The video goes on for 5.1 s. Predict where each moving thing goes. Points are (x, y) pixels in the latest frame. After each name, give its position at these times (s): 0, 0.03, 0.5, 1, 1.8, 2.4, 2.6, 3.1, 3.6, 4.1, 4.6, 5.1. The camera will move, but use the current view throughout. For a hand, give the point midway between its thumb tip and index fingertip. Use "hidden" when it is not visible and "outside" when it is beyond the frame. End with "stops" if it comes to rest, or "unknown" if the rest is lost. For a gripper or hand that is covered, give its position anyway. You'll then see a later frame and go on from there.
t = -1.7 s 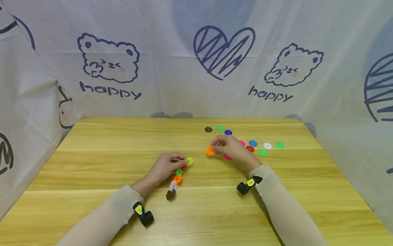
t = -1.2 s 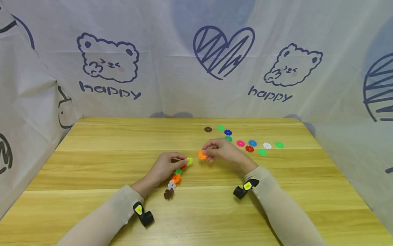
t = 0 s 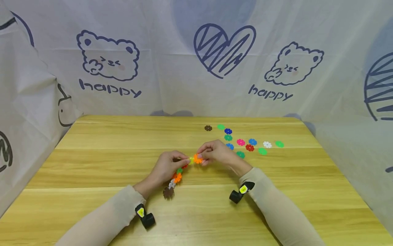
chain of colorful snowflake discs: (179, 172) (179, 172) (181, 173) (181, 178) (180, 180) stops
orange snowflake disc: (198, 159) (198, 159) (197, 160) (195, 162) (194, 163) (193, 162) (193, 162) stops
pink snowflake disc: (227, 156) (227, 156) (227, 156) (227, 156) (227, 156) (229, 155) (228, 155) (222, 155) (212, 155) (204, 157) (200, 158) (198, 161)
right hand: (197, 153) (197, 153) (196, 154) (194, 154) (221, 149) (226, 154) (225, 153) (220, 151) (210, 152) (203, 154) (200, 156) (199, 158)

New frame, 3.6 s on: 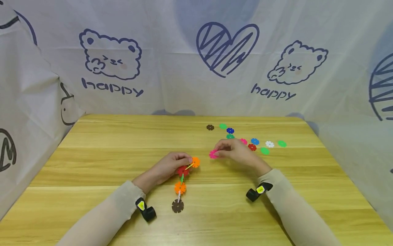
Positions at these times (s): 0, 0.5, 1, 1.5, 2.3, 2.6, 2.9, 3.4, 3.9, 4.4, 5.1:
pink snowflake disc: (214, 154) (206, 157) (202, 158) (200, 160) (199, 160) (198, 160) stops
light blue snowflake disc: (231, 146) (231, 146) (231, 146) (231, 146) (231, 146) (231, 146) (231, 146) (231, 146) (231, 146) (229, 148) (216, 152)
right hand: (212, 152) (205, 153) (202, 155) (201, 157) (199, 156) (200, 154) (211, 144) (224, 142) (228, 144) (225, 144) (214, 148)

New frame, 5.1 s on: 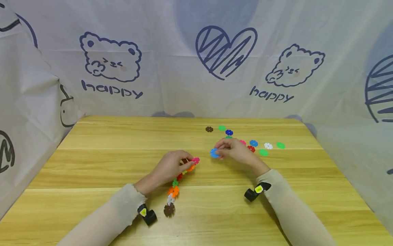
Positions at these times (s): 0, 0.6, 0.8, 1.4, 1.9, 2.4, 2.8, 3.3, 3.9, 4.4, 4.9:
chain of colorful snowflake discs: (176, 183) (175, 183) (176, 184) (173, 184) (174, 185) (178, 186) (178, 187) (177, 189) (179, 189) stops
light blue snowflake disc: (215, 154) (207, 157) (206, 158) (204, 160) (203, 162) (201, 159) (200, 159) (201, 160) (196, 157) stops
right hand: (213, 150) (206, 153) (205, 153) (203, 155) (201, 156) (200, 154) (201, 153) (202, 151) (219, 147) (231, 150) (237, 156)

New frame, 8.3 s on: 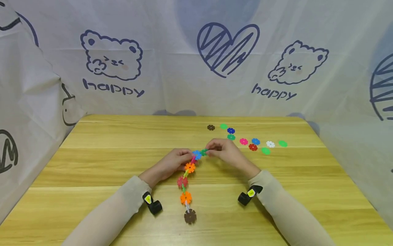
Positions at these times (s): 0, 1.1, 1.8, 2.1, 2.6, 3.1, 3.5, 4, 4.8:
teal green snowflake disc: (204, 152) (202, 154) (200, 155) (198, 152) stops
right hand: (204, 150) (204, 152) (201, 153) (200, 151) (199, 147) (204, 134) (208, 130) stops

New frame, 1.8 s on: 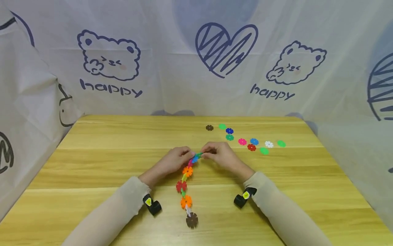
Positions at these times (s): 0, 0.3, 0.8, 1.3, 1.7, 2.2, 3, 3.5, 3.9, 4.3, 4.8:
brown snowflake disc: (209, 128) (209, 128) (209, 128) (209, 128) (209, 128) (209, 127) (209, 129) (209, 130) (210, 132) (210, 134) (208, 140)
right hand: (200, 153) (199, 151) (197, 147) (202, 135) (206, 130) (207, 127) (207, 129) (207, 130) (208, 131) (209, 132) (207, 136)

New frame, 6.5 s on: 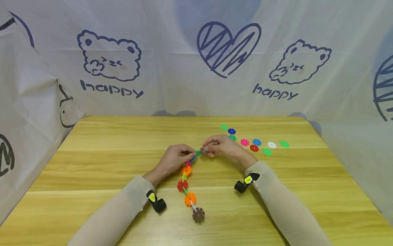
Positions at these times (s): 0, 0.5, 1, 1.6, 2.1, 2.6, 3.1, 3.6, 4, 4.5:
chain of colorful snowflake discs: (186, 192) (184, 192) (184, 193) (186, 194) (185, 199) stops
orange snowflake disc: (187, 170) (186, 170) (185, 171) (187, 172) (185, 176) stops
pink snowflake disc: (189, 163) (188, 164) (187, 164) (188, 164) (185, 169) stops
right hand: (203, 146) (203, 146) (203, 147) (202, 147) (199, 148) (213, 135) (226, 134) (229, 136) (230, 136) (225, 136)

